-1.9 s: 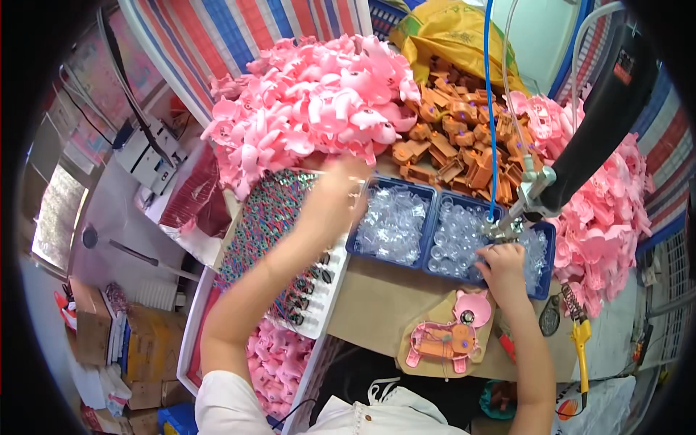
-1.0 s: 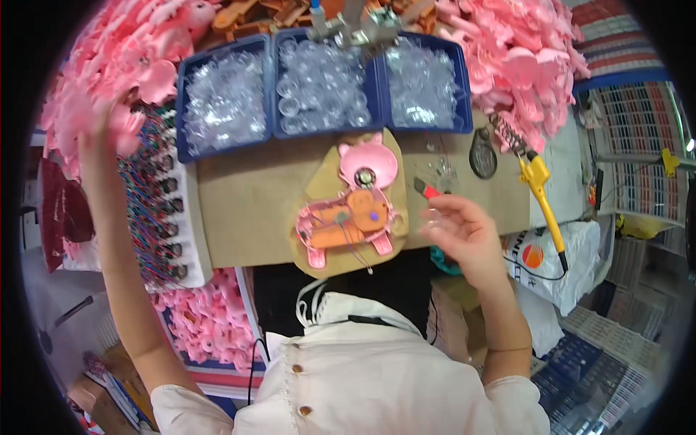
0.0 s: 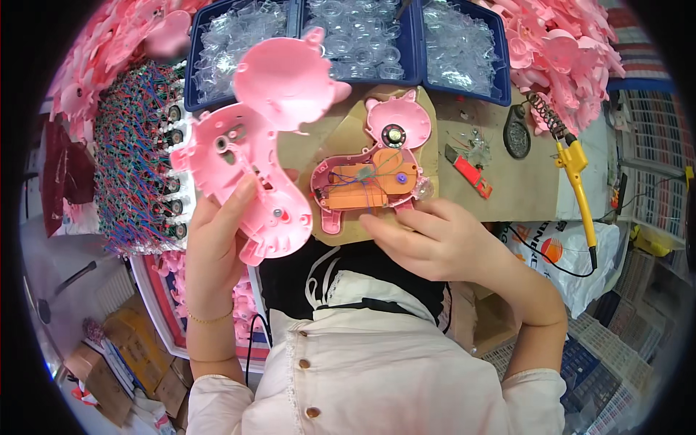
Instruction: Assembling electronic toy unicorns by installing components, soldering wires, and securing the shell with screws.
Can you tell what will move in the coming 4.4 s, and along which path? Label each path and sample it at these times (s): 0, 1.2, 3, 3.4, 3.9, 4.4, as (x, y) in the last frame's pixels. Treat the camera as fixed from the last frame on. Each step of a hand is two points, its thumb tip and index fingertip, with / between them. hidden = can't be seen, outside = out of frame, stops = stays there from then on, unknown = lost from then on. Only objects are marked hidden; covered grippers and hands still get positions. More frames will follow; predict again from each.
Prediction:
pink unicorn cover shell half: (252, 152) (330, 161) (344, 165) (398, 172) (414, 152) (403, 159)
left hand: (246, 180)/(258, 152) (329, 203)/(317, 179) (342, 204)/(332, 178) (337, 192)/(358, 148) (358, 196)/(359, 176) (351, 225)/(359, 198)
right hand: (401, 240)/(379, 238) (369, 200)/(365, 190) (361, 204)/(367, 198) (444, 176)/(422, 121) (413, 202)/(380, 137) (411, 197)/(382, 146)

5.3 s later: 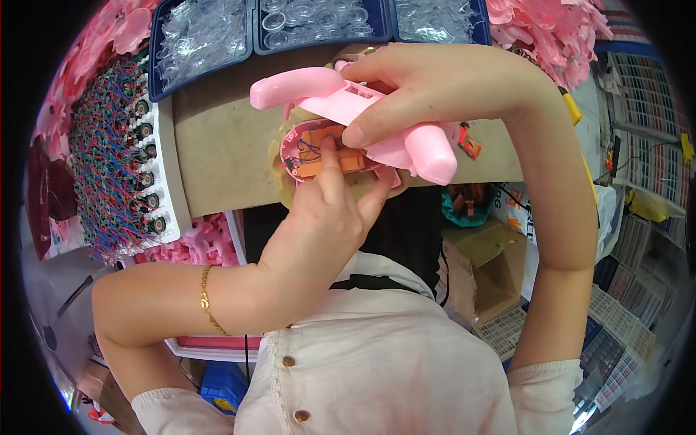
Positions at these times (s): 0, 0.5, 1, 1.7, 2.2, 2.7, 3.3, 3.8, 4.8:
pink unicorn cover shell half: (357, 111) (358, 111) (358, 111) (357, 132) (362, 135) (376, 125) (376, 124) (380, 116) (381, 116)
left hand: (330, 200)/(374, 161) (328, 199)/(362, 156) (334, 202)/(362, 162) (319, 248)/(340, 225) (288, 195)/(286, 164) (350, 185)/(374, 107) (369, 182)/(366, 122) (361, 168)/(371, 114) (401, 154)/(374, 87)
right hand: (362, 137)/(359, 122) (355, 133)/(356, 114) (360, 140)/(360, 122) (373, 166)/(314, 119) (384, 171)/(321, 117) (415, 180)/(416, 186) (364, 30)/(368, 29) outside/(490, 2) unknown

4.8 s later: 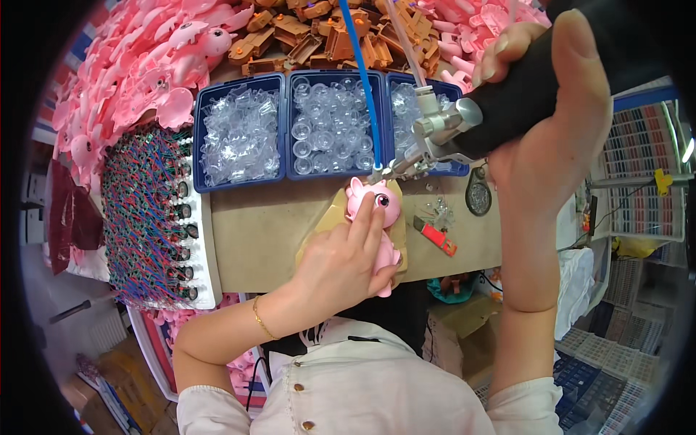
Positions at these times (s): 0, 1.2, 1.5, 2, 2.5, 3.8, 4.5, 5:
pink unicorn cover shell half: (378, 228) (377, 234) (375, 232) (380, 229) (372, 237) (372, 237) (364, 243) (357, 239)
black hanging power screwdriver: (522, 92) (550, 171) (516, 144) (579, 246) (680, 207) (580, 117) (507, 118) (579, 261)
left hand: (392, 262)/(375, 212) (362, 249)/(370, 210) (360, 247)/(368, 209) (362, 243)/(376, 203) (364, 226)/(370, 197) (301, 293)/(297, 270) (339, 322)/(337, 321) (347, 324)/(344, 324)
right hand: (555, 2)/(529, 7) (646, 164)/(593, 87) (620, 139)/(555, 132) (670, 327)/(640, 163) unknown

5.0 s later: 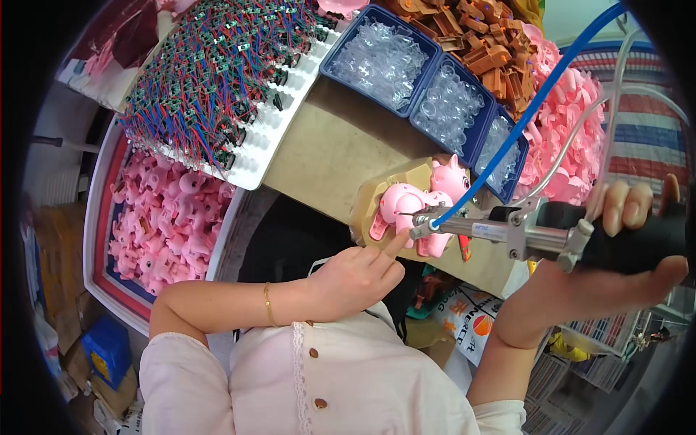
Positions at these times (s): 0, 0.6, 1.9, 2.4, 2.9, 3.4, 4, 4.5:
pink unicorn cover shell half: (424, 203) (431, 207) (437, 202) (438, 197) (417, 180) (397, 204) (391, 204) (403, 220)
pink unicorn shell half with wired gearbox and speaker: (405, 221) hidden hidden hidden (391, 171) (372, 187) (363, 193) (369, 214)
black hanging power screwdriver: (620, 239) (657, 170) (524, 76) stops
small clear plastic insert: hidden hidden hidden hidden hidden (507, 175) (404, 242) hidden
left hand: (376, 276)/(378, 273) (388, 258)/(396, 243) (394, 236)/(408, 210) (397, 232)/(423, 203) (402, 213)/(402, 173) (372, 205)/(392, 197) (390, 254)/(381, 207) (390, 289)/(391, 213)

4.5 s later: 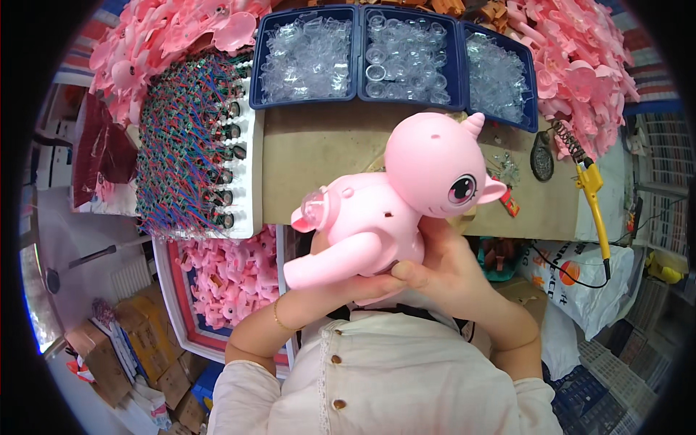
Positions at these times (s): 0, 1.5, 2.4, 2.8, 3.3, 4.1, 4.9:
pink unicorn base shell half: hidden hidden hidden (575, 123) (427, 184) (426, 174) (426, 174)
orange motor gearbox: hidden hidden hidden outside (287, 114) (392, 195) (421, 210)
left hand: (401, 288)/(380, 206) (223, 287)/(224, 294) outside outside (258, 79)/(307, 72) (383, 170)/(392, 172) (401, 228)/(397, 186)
right hand: (388, 275)/(390, 197) (428, 210)/(420, 187) outside (616, 128)/(612, 131) (465, 130)/(461, 110) (435, 231)/(433, 191) (452, 221)/(465, 186)

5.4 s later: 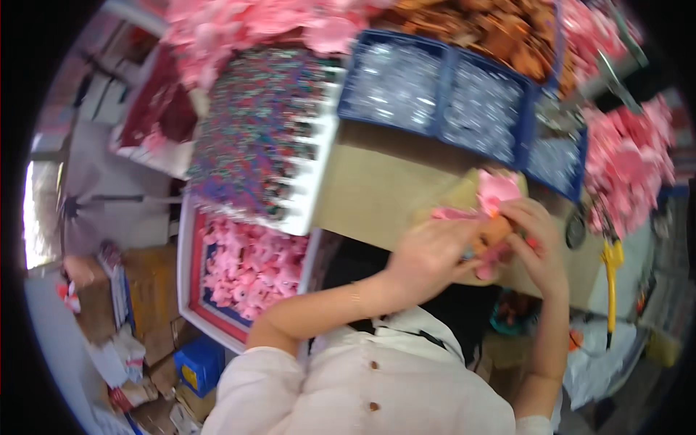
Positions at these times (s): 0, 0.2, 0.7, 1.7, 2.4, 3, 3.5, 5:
colored wire harness with circuit board and speaker: hidden hidden (246, 151) (259, 159) (392, 205) (461, 236) (461, 271) (454, 230)
short colored wire bundle: hidden hidden hidden hidden (384, 168) (360, 182) stops
left hand: (472, 264)/(479, 225) (469, 273)/(481, 229) (250, 137)/(241, 139) (221, 141)/(228, 124) (325, 206)/(319, 168) (426, 243)/(432, 227) (429, 245)/(429, 234) (446, 234)/(449, 225)

